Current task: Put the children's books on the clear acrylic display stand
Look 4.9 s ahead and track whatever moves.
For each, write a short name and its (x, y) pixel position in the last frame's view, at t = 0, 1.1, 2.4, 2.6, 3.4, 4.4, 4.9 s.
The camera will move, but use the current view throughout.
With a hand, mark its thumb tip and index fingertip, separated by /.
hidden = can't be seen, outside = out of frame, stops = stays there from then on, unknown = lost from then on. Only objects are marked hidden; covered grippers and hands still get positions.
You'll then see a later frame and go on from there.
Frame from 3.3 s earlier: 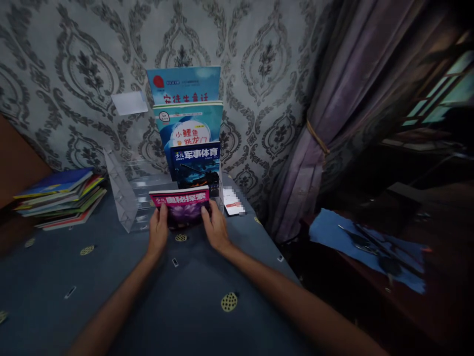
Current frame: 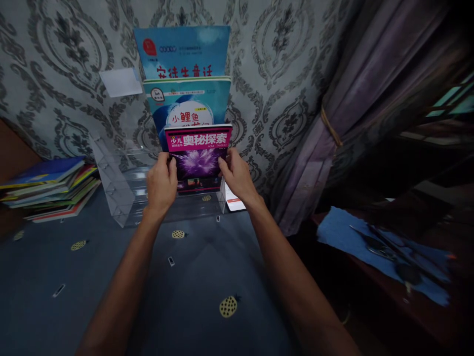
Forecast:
left hand: (173, 159)/(175, 161) (175, 168)/(173, 164) (175, 169)/(176, 163) (175, 169)/(174, 162) (173, 168)/(171, 162) (168, 167)/(166, 162) unknown
right hand: (219, 159)/(219, 158) (220, 162)/(217, 154) (226, 161)/(217, 161) (224, 161)/(216, 159) (225, 160)/(218, 153) (236, 148)/(230, 149) (134, 246)/(149, 248)

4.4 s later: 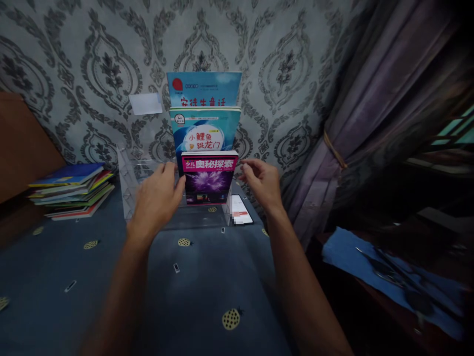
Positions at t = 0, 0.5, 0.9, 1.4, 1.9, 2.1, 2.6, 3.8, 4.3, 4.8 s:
thin blue book with white circle: (70, 174) (70, 174) (70, 174) (70, 174) (69, 173) (71, 172) (68, 174) (76, 222) (84, 240) (95, 244)
right hand: (243, 164)/(238, 165) (147, 246)/(159, 251) unknown

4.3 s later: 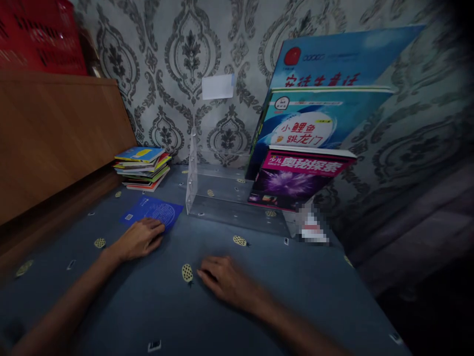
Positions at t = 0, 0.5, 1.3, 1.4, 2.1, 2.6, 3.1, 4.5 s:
thin blue book with white circle: (152, 213) (154, 216) (160, 237) (162, 240) (168, 249) (183, 259) (232, 279) (244, 278)
left hand: (162, 236)/(162, 237) (155, 203)/(154, 199) (165, 225)/(161, 217) (168, 228)/(163, 220) (180, 234)/(166, 227) (194, 240)/(182, 232) (241, 259)/(229, 246) (229, 266)/(229, 253)
right hand: (198, 272)/(203, 280) (198, 273)/(204, 281) (198, 274)/(204, 281) (199, 277)/(204, 282) (205, 305)/(200, 292) (209, 297)/(204, 289) (218, 308)/(218, 306) (236, 277)/(229, 257)

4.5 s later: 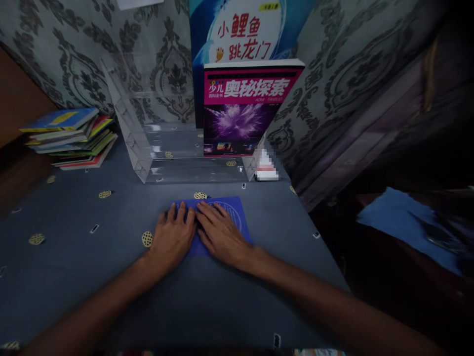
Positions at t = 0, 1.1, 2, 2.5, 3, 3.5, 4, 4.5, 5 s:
thin blue book with white circle: (207, 226) (204, 219) (208, 216) (208, 216) (204, 217) (204, 216) (206, 217) (203, 217) (208, 217)
left hand: (191, 221)/(192, 210) (193, 215)/(195, 201) (214, 222)/(231, 217) (225, 237)/(241, 235) (178, 193)/(187, 194) (178, 194)/(187, 196) (177, 194)/(187, 196) (178, 195)/(187, 196) (202, 206)/(211, 203)
right hand: (198, 229)/(190, 213) (215, 217)/(216, 199) (236, 204)/(220, 194) (232, 205)/(221, 194) (213, 216)/(199, 210) (180, 225)/(162, 227) (180, 245)/(157, 254) (210, 212)/(202, 203) (239, 203)/(227, 194)

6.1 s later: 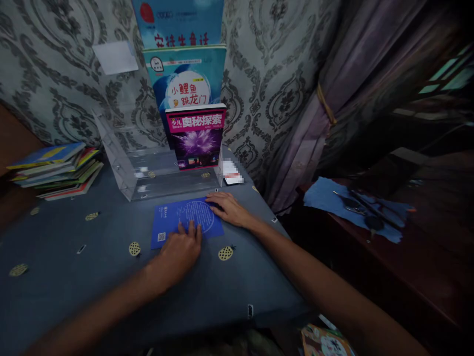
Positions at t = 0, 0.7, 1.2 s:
thin blue book with white circle: (187, 222) (187, 221) (196, 214)
left hand: (185, 242)/(200, 227) (186, 234)/(196, 222) (190, 230)/(207, 229)
right hand: (210, 208)/(202, 201) (210, 208)/(203, 201) (215, 188)/(209, 206)

